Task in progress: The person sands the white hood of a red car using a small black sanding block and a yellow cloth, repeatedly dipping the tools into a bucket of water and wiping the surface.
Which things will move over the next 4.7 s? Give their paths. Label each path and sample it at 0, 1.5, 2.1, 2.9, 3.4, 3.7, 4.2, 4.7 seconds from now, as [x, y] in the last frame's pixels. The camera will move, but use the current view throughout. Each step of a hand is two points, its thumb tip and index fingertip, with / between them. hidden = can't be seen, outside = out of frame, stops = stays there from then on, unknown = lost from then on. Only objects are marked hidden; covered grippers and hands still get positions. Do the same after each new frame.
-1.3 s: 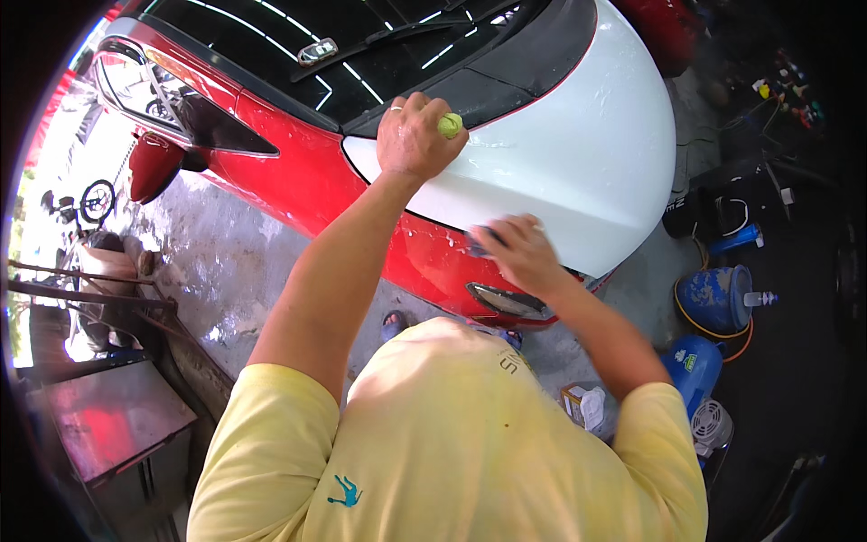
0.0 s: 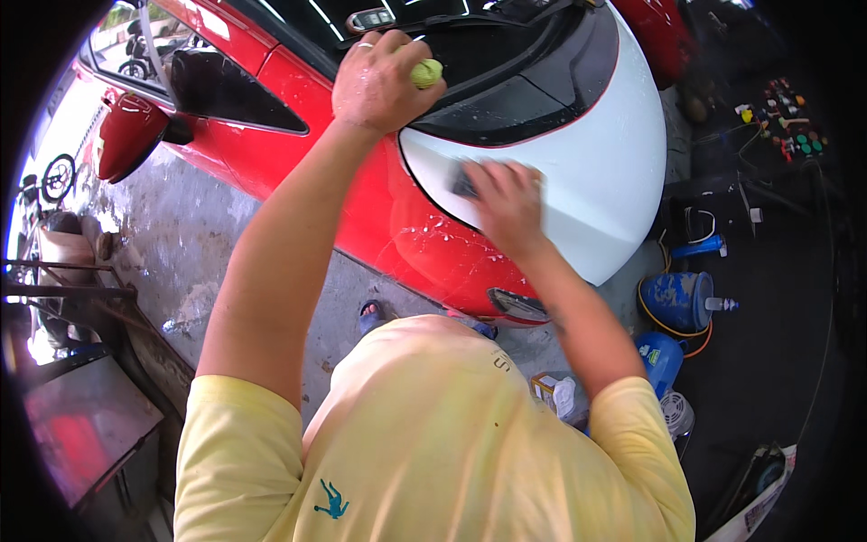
small black sanding block: [463, 180] [445, 183] [425, 165] [423, 186] [416, 157] [414, 149] [442, 179] [447, 167]
right hand: [478, 199]/[467, 168] [471, 205]/[456, 176] [450, 174]/[424, 150] [444, 177]/[416, 155] [444, 172]/[415, 149] [441, 167]/[414, 147] [455, 180]/[431, 158] [469, 183]/[450, 153]

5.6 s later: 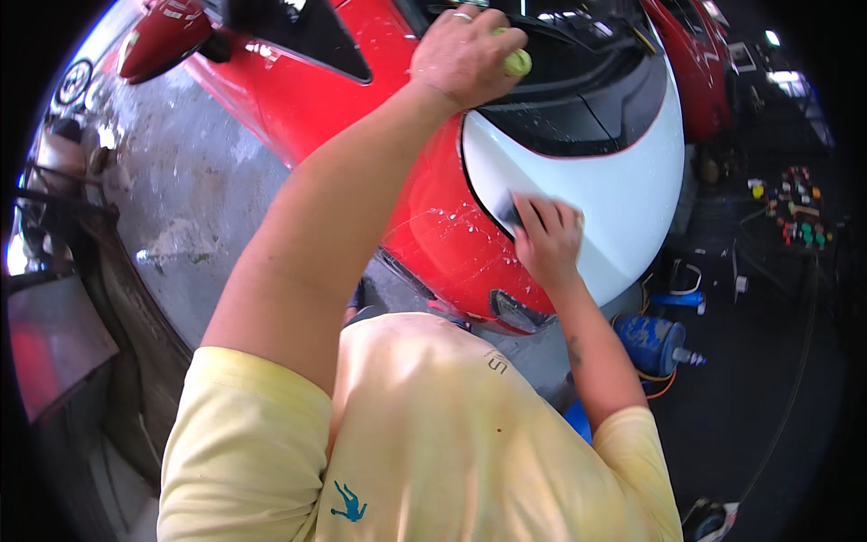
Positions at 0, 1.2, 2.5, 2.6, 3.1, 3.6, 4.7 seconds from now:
yellow cloth: [516, 62] [539, 213] [594, 231] [593, 231] [597, 227] [600, 232] [597, 238]
small black sanding block: [511, 211] [556, 248] [592, 284] [585, 285] [633, 265] [627, 272] [666, 227]
left hand: [506, 68]/[509, 45] [538, 210]/[553, 210] [587, 233]/[606, 227] [586, 235]/[604, 226] [592, 230]/[610, 225] [593, 237]/[612, 228] [590, 246]/[606, 227]
right hand: [515, 221]/[511, 189] [549, 259]/[573, 254] [587, 284]/[602, 282] [580, 287]/[595, 283] [627, 264]/[635, 264] [618, 272]/[630, 269] [655, 225]/[661, 220]

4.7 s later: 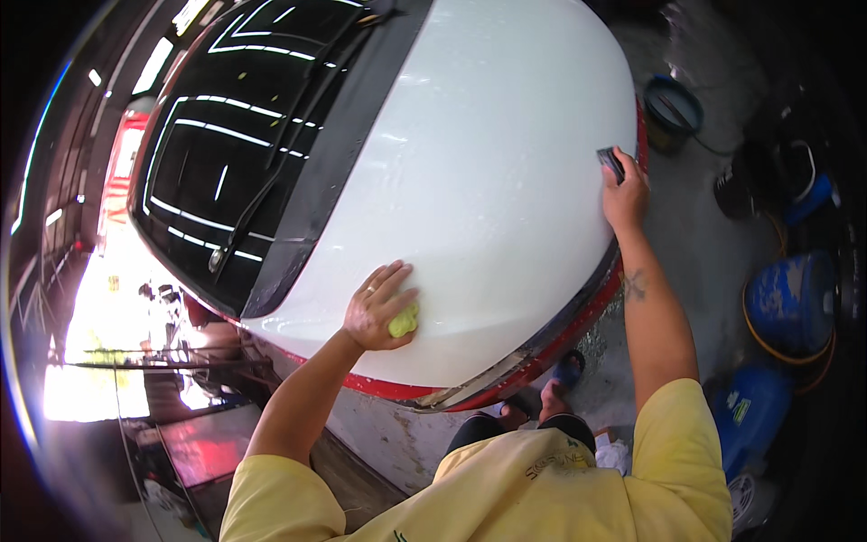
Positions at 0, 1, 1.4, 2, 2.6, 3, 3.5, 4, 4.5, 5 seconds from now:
yellow cloth: [402, 320] [356, 298] [398, 304] [479, 246] [464, 200] [462, 203] [532, 175] [539, 135] [392, 240] [554, 115]
small black sanding block: [611, 164] [659, 417] [672, 439] [621, 273] [473, 80] [472, 58] [472, 76] stops
black sandpaper sheet: hidden hidden hidden hidden [494, 66] [439, 50] [678, 190] [670, 133] [654, 142] [674, 200]
teal water bucket with blue handle grip: [671, 111] [671, 111] [671, 111] [671, 111] [671, 111] [671, 111] [671, 111] [671, 111] [659, 99] [676, 148]
left hand: [406, 330]/[410, 299] [367, 309]/[331, 277] [412, 318]/[366, 279] [488, 262]/[456, 216] [469, 215]/[429, 186] [475, 209]/[434, 182] [538, 183]/[500, 147] [543, 140]/[513, 110] [416, 246]/[397, 243] [557, 119]/[537, 100]
right hand: [592, 178]/[600, 160] [654, 418]/[666, 407] [671, 434]/[687, 425] [635, 248]/[631, 246] [478, 82]/[490, 86] [456, 54]/[466, 56] [679, 187]/[676, 177] [670, 122]/[674, 126] [657, 147]/[655, 145] [675, 199]/[676, 199]

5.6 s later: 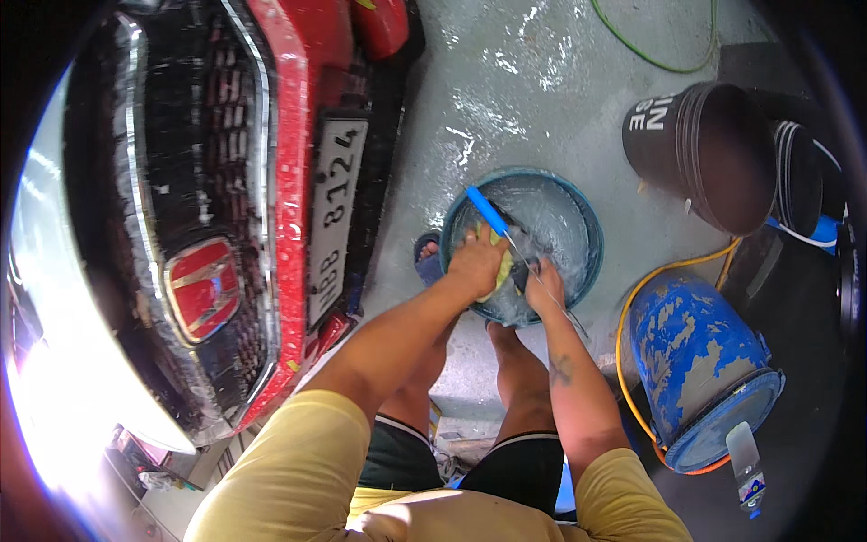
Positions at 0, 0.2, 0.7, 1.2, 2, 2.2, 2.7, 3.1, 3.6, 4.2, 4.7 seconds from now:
yellow cloth: [497, 263] [503, 274] [499, 281] [103, 406] [115, 397] [130, 414] [131, 417] [131, 415] [113, 401] stops
black sandpaper sheet: [523, 274] [526, 274] [536, 276] [634, 313] [156, 452] [187, 418] [146, 416] [191, 425] [159, 426] [160, 418] [141, 410]
left hand: [490, 270]/[499, 244] [499, 264]/[504, 251] [484, 294]/[491, 274] [128, 422]/[87, 393] [119, 393]/[112, 397] [131, 409]/[125, 416] [134, 412]/[129, 420] [135, 410]/[128, 418] [119, 400]/[108, 403] [118, 395]/[109, 395] [118, 394]/[108, 396]
right hand: [529, 267]/[535, 264] [540, 256]/[546, 256] [535, 281]/[533, 259] [634, 309]/[631, 292] [173, 464]/[147, 443] [201, 428]/[180, 419] [175, 435]/[146, 415] [232, 445]/[193, 426] [184, 436]/[160, 429] [173, 428]/[156, 419] [152, 422]/[138, 413]

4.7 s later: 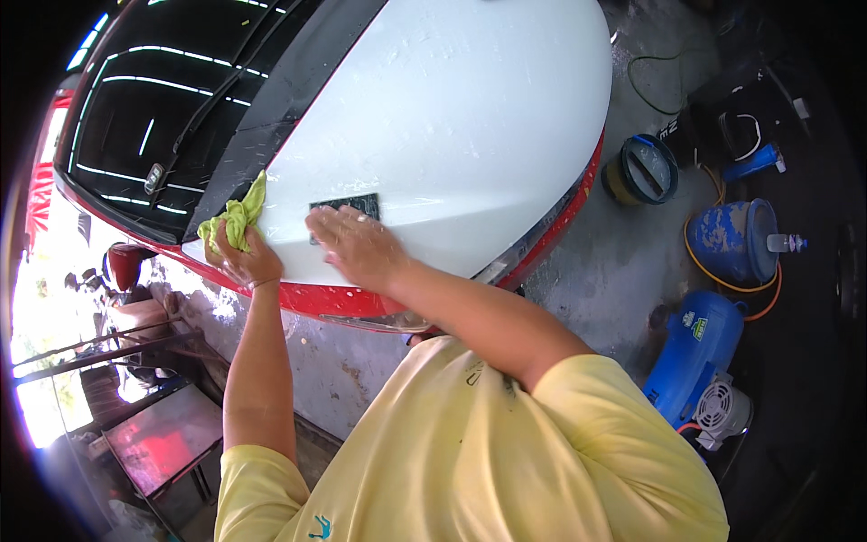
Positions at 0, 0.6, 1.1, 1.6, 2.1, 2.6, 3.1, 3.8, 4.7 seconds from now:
yellow cloth: [237, 220] [236, 219] [235, 219] [234, 219] [232, 222] [235, 217] [231, 220] [234, 221] [502, 205]
black sandpaper sheet: [347, 215] [364, 218] [389, 210] [419, 203] [467, 190] [566, 162] [567, 134] [358, 211] [561, 151]
left hand: [247, 225]/[222, 217] [244, 227]/[220, 218] [246, 223]/[221, 216] [245, 225]/[221, 217] [243, 227]/[219, 220] [244, 226]/[221, 218] [241, 228]/[219, 219] [244, 228]/[221, 220] [495, 231]/[498, 205]
right hand: [335, 257]/[326, 224] [355, 255]/[349, 218] [367, 256]/[377, 208] [384, 246]/[410, 187] [426, 224]/[463, 172] [518, 173]/[563, 158] [528, 148]/[563, 121] [357, 252]/[340, 218] [558, 174]/[564, 164]

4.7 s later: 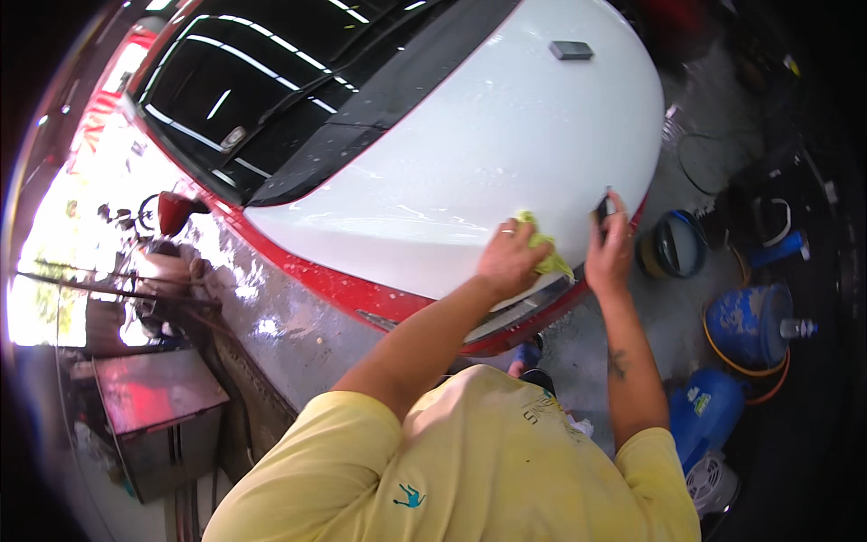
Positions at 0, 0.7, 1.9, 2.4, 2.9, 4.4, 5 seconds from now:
yellow cloth: [545, 249] [255, 179] [258, 182] [259, 182] [259, 181] [262, 182] [248, 174]
black sandpaper sheet: [604, 210] [334, 222] [376, 214] [371, 202] [347, 213] [425, 247] [308, 240]
left hand: [533, 270]/[541, 248] [261, 178]/[245, 174] [267, 183]/[252, 175] [269, 181]/[254, 175] [272, 183]/[257, 175] [278, 182]/[263, 176] [259, 176]/[245, 169]
right hand: [598, 230]/[605, 222] [339, 244]/[338, 205] [378, 235]/[385, 194] [371, 221]/[378, 183] [359, 234]/[353, 197] [421, 248]/[416, 217] [324, 246]/[298, 217]

